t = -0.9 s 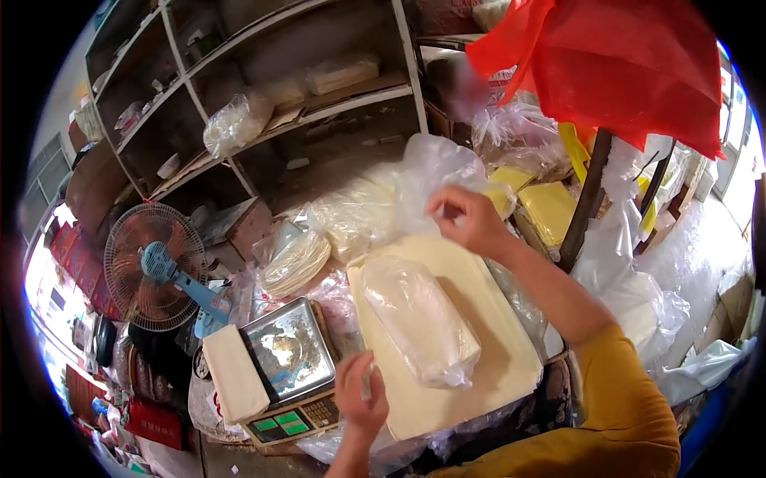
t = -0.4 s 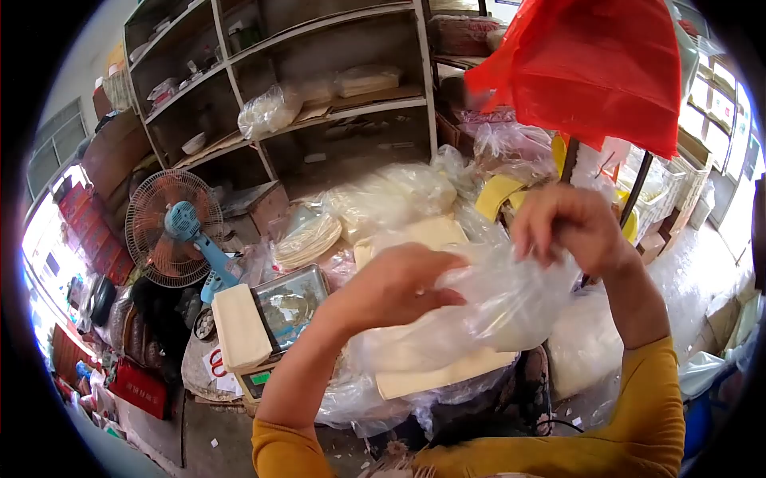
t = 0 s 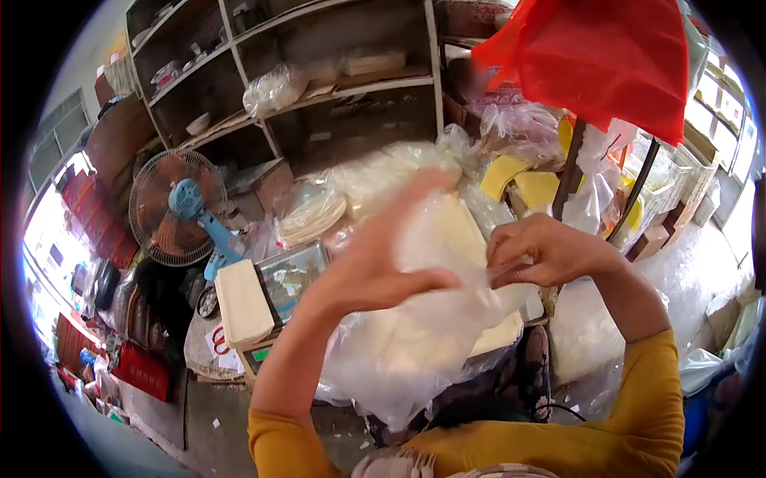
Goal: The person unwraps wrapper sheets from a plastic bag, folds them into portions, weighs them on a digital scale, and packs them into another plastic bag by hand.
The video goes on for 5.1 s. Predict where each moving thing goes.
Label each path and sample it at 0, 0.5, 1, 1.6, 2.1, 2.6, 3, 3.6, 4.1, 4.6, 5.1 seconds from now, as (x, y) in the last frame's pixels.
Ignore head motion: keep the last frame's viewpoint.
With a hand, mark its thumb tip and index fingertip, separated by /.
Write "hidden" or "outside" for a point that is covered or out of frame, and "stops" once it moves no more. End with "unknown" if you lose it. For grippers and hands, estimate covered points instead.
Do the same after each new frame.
clear plastic bag: (413, 329) (417, 400) (458, 385) (453, 284) (439, 223) (422, 265) (459, 299) (432, 252) (427, 270) (430, 259) (431, 263)
plastic-wrapped pack of folded wrapper sheets: (423, 259) (423, 259) (423, 259) (423, 259) (423, 259) (424, 267) (451, 299) (435, 257) (427, 263) stops
left hand: (451, 276)/(439, 218) (393, 369)/(410, 367) (387, 335)/(402, 341) (398, 303)/(398, 305) (419, 298)/(425, 286) (388, 280)/(394, 286) (415, 291)/(414, 281) (422, 238)/(432, 238) (427, 339)/(424, 331) (457, 332)/(451, 325) (451, 337)/(452, 337)
right hand: (503, 283)/(495, 267) (494, 351)/(488, 352) (501, 351)/(497, 354) (471, 275)/(465, 277) (476, 248)/(467, 245) (459, 293)/(455, 285) (461, 280)/(457, 273) (447, 299)/(448, 296) (483, 340)/(477, 333) (448, 320)/(452, 312) (461, 340)/(467, 338)

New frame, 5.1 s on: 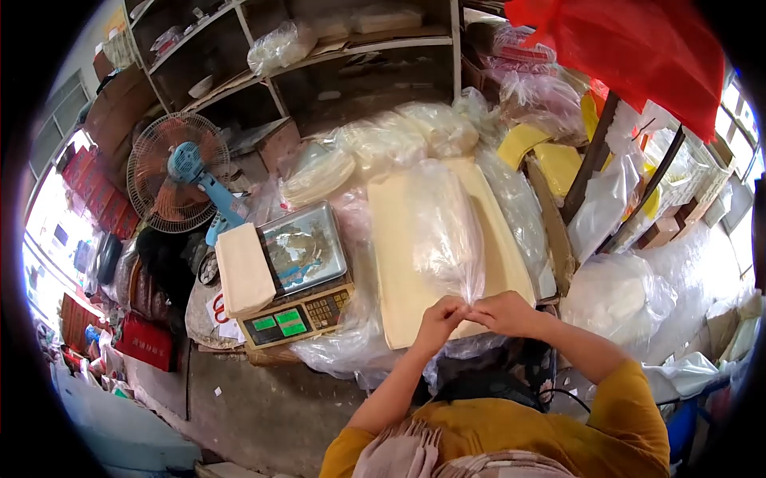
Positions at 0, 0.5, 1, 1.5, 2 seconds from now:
clear plastic bag: (446, 232) (445, 233) (439, 232) (441, 238) (405, 232)
plastic-wrapped pack of folded wrapper sheets: (449, 231) (449, 231) (449, 231) (449, 231) (402, 233)
left hand: (463, 313)/(464, 313) (459, 314)/(454, 307) (463, 301)/(454, 298) (433, 286)/(422, 276) (405, 268)/(394, 251)
right hand: (474, 318)/(480, 315) (465, 313)/(466, 300) (465, 302)/(463, 294) (487, 271)/(486, 261) (434, 236)/(428, 242)

